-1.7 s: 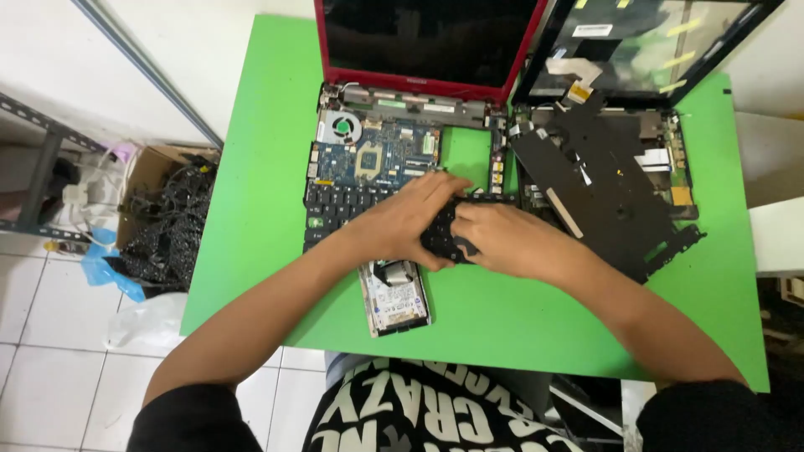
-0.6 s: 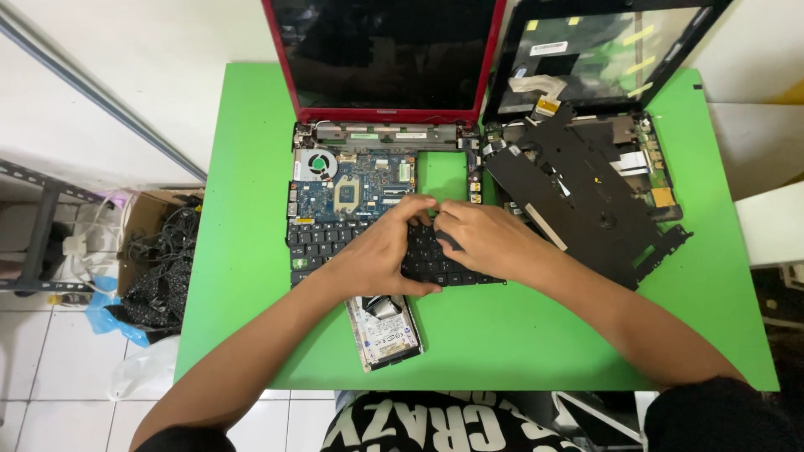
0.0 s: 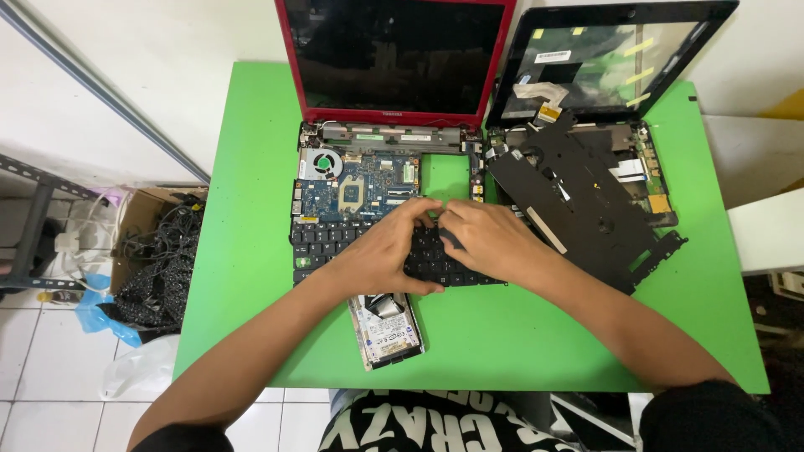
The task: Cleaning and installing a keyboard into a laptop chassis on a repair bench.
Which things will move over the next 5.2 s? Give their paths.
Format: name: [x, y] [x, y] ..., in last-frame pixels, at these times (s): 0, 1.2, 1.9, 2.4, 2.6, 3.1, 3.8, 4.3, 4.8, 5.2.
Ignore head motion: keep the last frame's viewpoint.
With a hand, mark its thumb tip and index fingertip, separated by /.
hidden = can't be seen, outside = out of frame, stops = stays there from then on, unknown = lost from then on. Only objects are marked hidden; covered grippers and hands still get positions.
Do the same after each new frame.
dark gray cleaning cloth: [450, 237] [459, 221] [451, 229] [441, 228] [441, 236] [433, 231] [432, 245] [436, 257] [436, 260] [449, 268]
left hand: [436, 291]/[438, 205] [433, 294]/[427, 214] [434, 296]/[429, 196] [434, 299]/[428, 192] [433, 295]/[428, 192] [435, 291]/[423, 193] [430, 293]/[423, 206] stops
right hand: [446, 239]/[450, 228] [450, 225]/[447, 216] [443, 232]/[443, 225] [433, 226]/[436, 221] [433, 234]/[435, 228] [423, 228]/[423, 222] [425, 244]/[422, 235] [433, 257]/[430, 253] [430, 260]/[431, 254] [451, 270]/[446, 265]

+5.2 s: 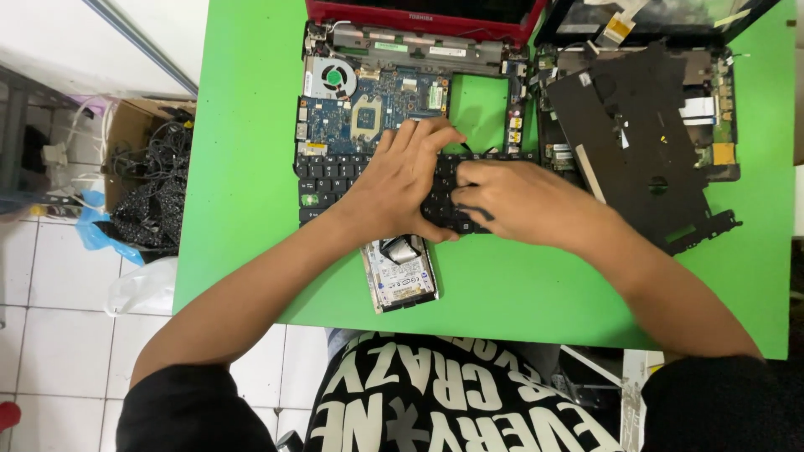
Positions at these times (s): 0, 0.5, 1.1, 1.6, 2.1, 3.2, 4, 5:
dark gray cleaning cloth: [472, 211] [469, 210] [463, 218] [447, 214] [468, 233] [448, 175] [440, 202] [454, 196]
left hand: [453, 240]/[461, 137] [448, 241]/[463, 135] [438, 245]/[466, 135] [436, 243]/[463, 133] [437, 251]/[466, 138] [418, 189]/[413, 155] [401, 236]/[413, 156] [400, 238]/[421, 153]
right hand: [475, 214]/[470, 207] [471, 213]/[468, 207] [462, 219]/[451, 208] [439, 214]/[444, 207] [465, 239]/[459, 233] [446, 180]/[440, 168] [441, 208]/[423, 196] [445, 195]/[443, 190]

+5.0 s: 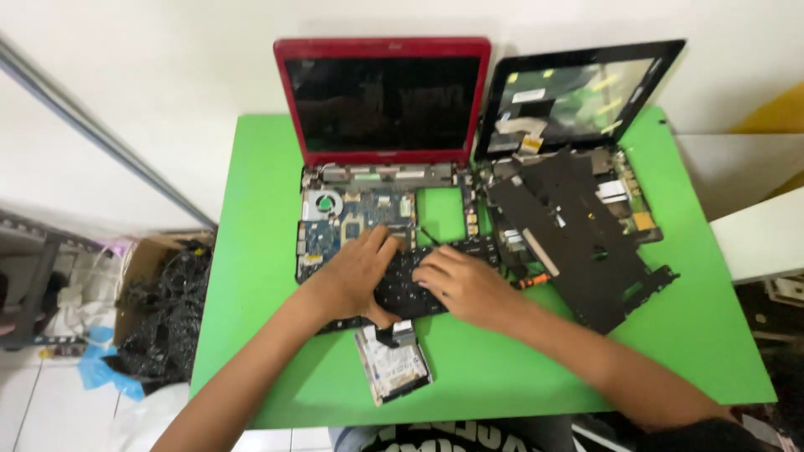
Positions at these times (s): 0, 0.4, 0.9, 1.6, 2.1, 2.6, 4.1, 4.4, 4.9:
dark gray cleaning cloth: [430, 284] [447, 278] [445, 285] [442, 278] [446, 278] [442, 284] [447, 287] [448, 286] [442, 281]
left hand: [389, 328]/[397, 252] [401, 326]/[412, 250] [421, 312]/[420, 256] [413, 323]/[419, 255] [412, 322]/[418, 250] [414, 321]/[419, 248] [411, 325]/[420, 251] [411, 324]/[420, 252] [411, 321]/[412, 250]
right hand: [422, 284]/[420, 280] [429, 278]/[422, 246] [433, 276]/[419, 267] [427, 275]/[420, 260] [434, 272]/[428, 260] [428, 283]/[419, 270] [435, 280]/[420, 273] stops

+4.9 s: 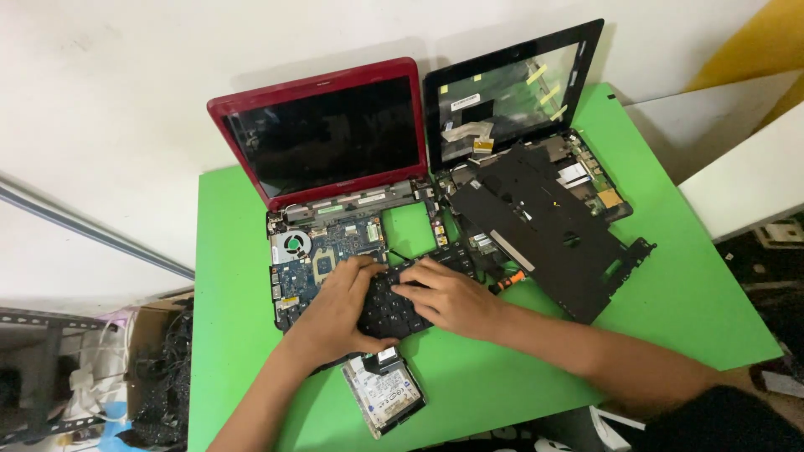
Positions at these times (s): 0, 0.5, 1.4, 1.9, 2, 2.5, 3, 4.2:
dark gray cleaning cloth: [420, 299] [402, 286] [394, 290] [390, 286] [393, 290] [395, 288] [385, 289] [381, 291]
left hand: [397, 344]/[387, 273] [392, 344]/[367, 286] [393, 345]/[370, 284] [385, 350]/[365, 282] [378, 361]/[365, 282] [377, 350]/[358, 283] [379, 350]/[362, 282] [376, 350]/[357, 261]
right hand: [411, 293]/[395, 293] [405, 292]/[395, 295] [382, 282]/[377, 283] [383, 280]/[375, 278] [385, 282]/[377, 279] [383, 277]/[374, 275] [375, 281]/[368, 282] [385, 283]/[356, 269]

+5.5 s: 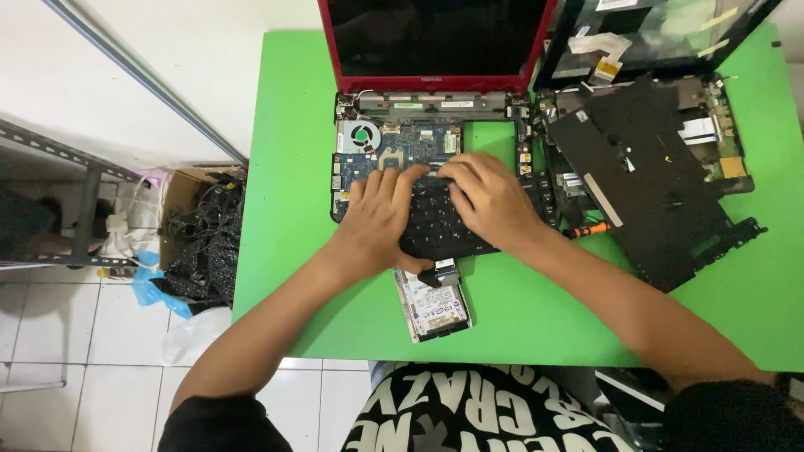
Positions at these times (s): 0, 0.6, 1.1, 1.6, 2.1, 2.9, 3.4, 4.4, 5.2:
black laptop keyboard: [450, 221] [492, 211] [495, 217] [492, 221] stops
dark gray cleaning cloth: [457, 193] [485, 169] [496, 192] [488, 191] [484, 197] [470, 203] [465, 200] [464, 207] [471, 194]
left hand: [421, 273]/[422, 170] [446, 253]/[446, 180] [450, 254]/[449, 208] [445, 268]/[450, 220] [443, 268]/[447, 225] stops
right hand: [451, 180]/[438, 172] [490, 164]/[467, 160] [492, 196]/[481, 190] [485, 192]/[477, 185] [481, 201]/[477, 198] [466, 200]/[456, 197] [455, 198]/[451, 194] [447, 199]/[438, 196] [467, 195]/[462, 190]

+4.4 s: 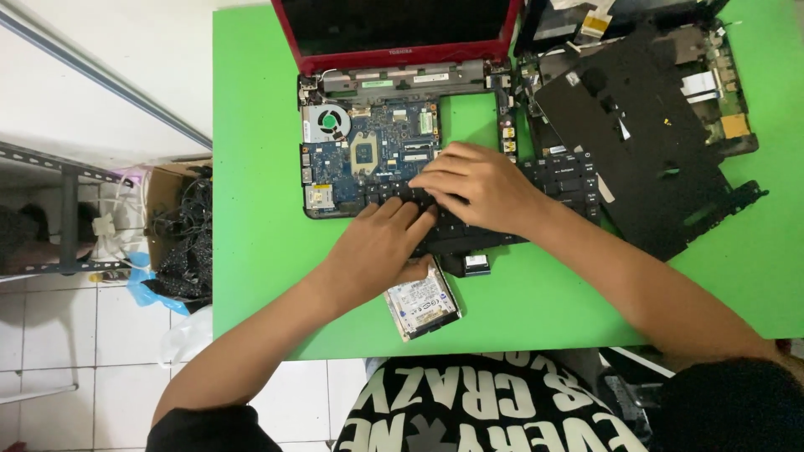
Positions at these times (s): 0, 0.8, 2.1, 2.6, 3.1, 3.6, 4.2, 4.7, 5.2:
dark gray cleaning cloth: [445, 196] [452, 179] [445, 195] [412, 166] [426, 169] [428, 166] [425, 167] [433, 189] [455, 159]
left hand: [428, 257]/[428, 218] [426, 260]/[431, 217] [414, 199]/[396, 166] [375, 178]/[373, 149] [409, 204]/[411, 171] [372, 180]/[393, 169] [394, 175]/[353, 135] [425, 206]/[412, 170] [405, 191]/[406, 161]
right hand: [426, 187]/[416, 186] [449, 181]/[442, 176] [444, 143]/[434, 137] [422, 189]/[421, 136] [435, 189]/[447, 175] [466, 147]/[446, 143] [442, 155]/[438, 144] [416, 189]/[410, 182] [446, 157]/[431, 150]

